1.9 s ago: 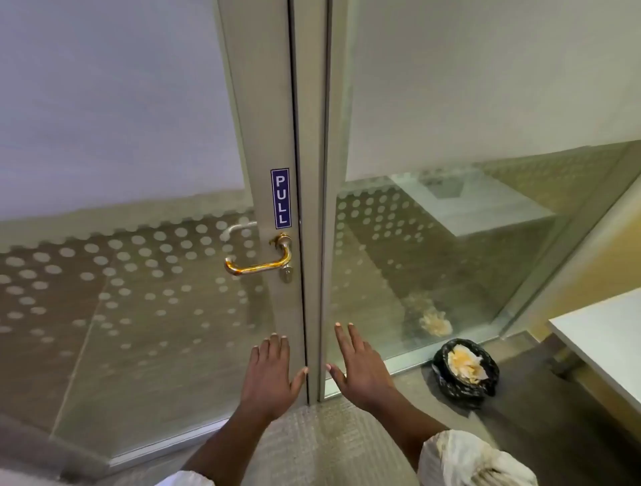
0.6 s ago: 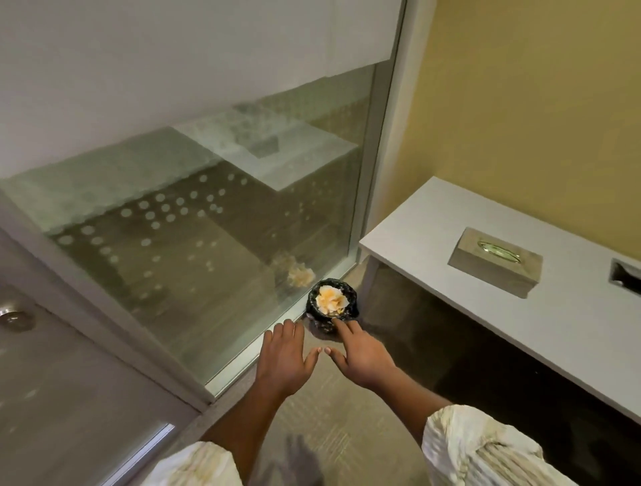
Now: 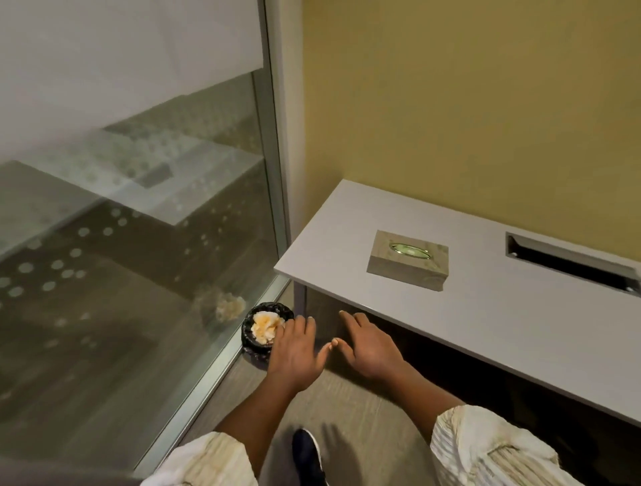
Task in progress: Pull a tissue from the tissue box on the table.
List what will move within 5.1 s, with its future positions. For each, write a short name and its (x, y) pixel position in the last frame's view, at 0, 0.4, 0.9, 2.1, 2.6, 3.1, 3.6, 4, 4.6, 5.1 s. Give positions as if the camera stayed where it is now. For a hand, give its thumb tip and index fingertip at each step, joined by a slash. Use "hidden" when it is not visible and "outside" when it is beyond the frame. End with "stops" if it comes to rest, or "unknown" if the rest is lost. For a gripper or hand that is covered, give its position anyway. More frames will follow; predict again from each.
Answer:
left hand: (330, 340)/(311, 318) (355, 283)/(341, 265) (376, 261)/(359, 256) (375, 278)/(359, 266) stops
right hand: (335, 338)/(343, 306) (360, 282)/(368, 263) (403, 249)/(408, 243) (414, 246)/(415, 249) (423, 240)/(421, 243) (416, 247)/(414, 247) (417, 243)/(422, 248) (417, 243)/(417, 246) (412, 245)/(415, 248) (421, 234)/(420, 235)

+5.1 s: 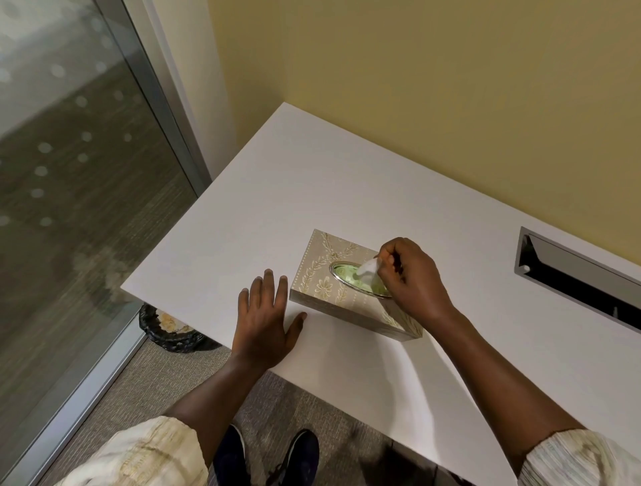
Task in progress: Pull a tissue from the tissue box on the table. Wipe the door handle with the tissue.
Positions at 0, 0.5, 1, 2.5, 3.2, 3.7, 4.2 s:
white tissue: (368, 269) (376, 265) (363, 267) (272, 300) outside hidden hidden
left hand: (299, 313)/(278, 284) (299, 313)/(278, 283) (298, 312)/(278, 281) (192, 305)/(200, 318) outside unknown
right hand: (385, 262)/(383, 264) (398, 249)/(394, 248) (382, 252)/(370, 251) (273, 230)/(253, 230) outside unknown

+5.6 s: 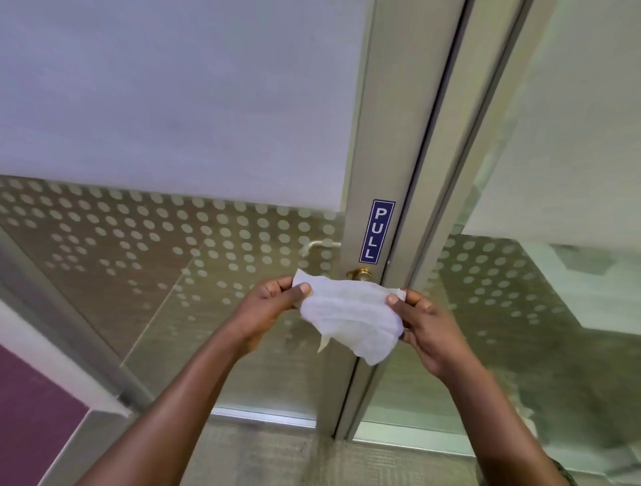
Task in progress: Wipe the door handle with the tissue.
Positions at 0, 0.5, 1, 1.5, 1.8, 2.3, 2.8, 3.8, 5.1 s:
white tissue: (351, 315) (338, 323) (336, 299) (335, 296) (331, 290) (326, 299) (318, 298) (313, 296) (337, 290)
left hand: (307, 287)/(319, 288) (294, 272)/(291, 297) (294, 263)/(294, 276) (274, 279)/(283, 263) (318, 303)/(316, 282) (313, 301)/(313, 280) (337, 211)/(362, 183) stops
right hand: (389, 297)/(381, 296) (379, 289)/(369, 291) (375, 289)/(375, 281) (383, 287)/(388, 286) (334, 298)/(342, 275) (329, 309)/(330, 289) (309, 301)/(319, 298) (311, 300)/(325, 299) (313, 310)/(306, 277)

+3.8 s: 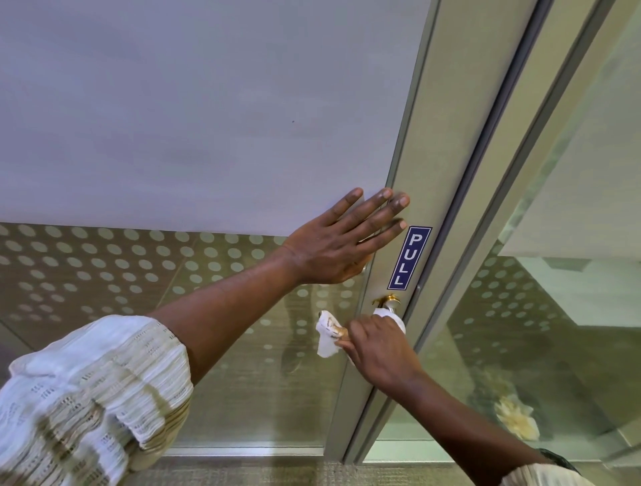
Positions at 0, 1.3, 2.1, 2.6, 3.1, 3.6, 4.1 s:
white tissue: (340, 331) (365, 322) (339, 351) (370, 331) (351, 323) (374, 336) (373, 330)
right hand: (341, 337)/(353, 332) (341, 346)/(331, 310) (315, 320)/(339, 342) (319, 311)/(323, 310) (354, 348)/(336, 312) (390, 327)/(389, 306) (385, 305)/(371, 311)

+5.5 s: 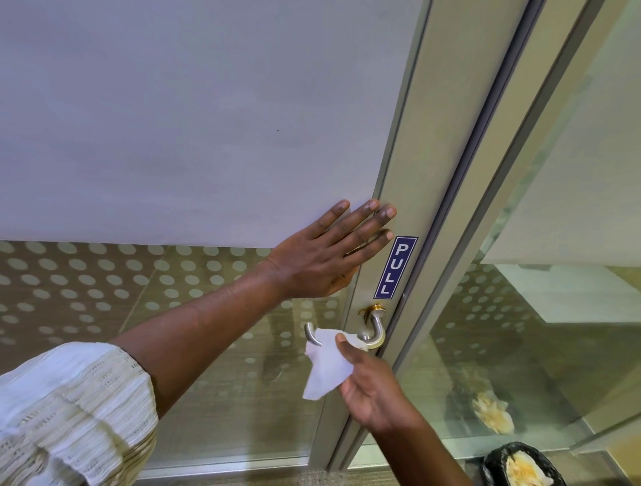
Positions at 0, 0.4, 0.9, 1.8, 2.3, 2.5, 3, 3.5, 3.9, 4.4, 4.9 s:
white tissue: (327, 361) (385, 356) (408, 342) (385, 307) (374, 306) (376, 311) (370, 315) (368, 315) (365, 313) (371, 312) (359, 315)
right hand: (335, 341)/(326, 338) (383, 332)/(380, 347) (408, 336)/(401, 313) (392, 300)/(402, 292) (376, 327)/(363, 310) (381, 325)/(371, 305) (378, 307)/(380, 304) (379, 333)/(366, 316) (377, 322)/(374, 307) (388, 324)/(379, 305) (379, 325)/(369, 308)

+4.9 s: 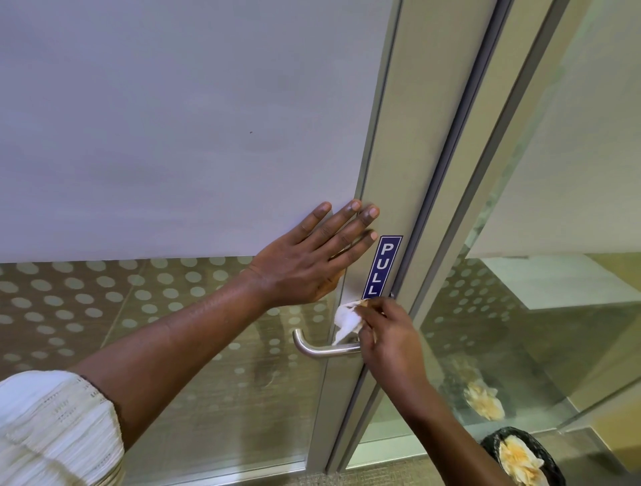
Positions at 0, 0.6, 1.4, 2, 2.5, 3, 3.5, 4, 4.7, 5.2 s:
white tissue: (349, 318) (353, 312) (372, 325) (346, 344) (338, 321) (341, 317) (339, 314) (337, 333) (372, 310) (364, 308)
right hand: (369, 327)/(359, 310) (348, 328)/(353, 329) (382, 327)/(372, 314) (347, 366)/(339, 346) (329, 360)/(347, 320) (336, 348)/(351, 310) (330, 346)/(347, 305) (353, 370)/(346, 362) (378, 309)/(377, 302) (365, 326)/(360, 309)

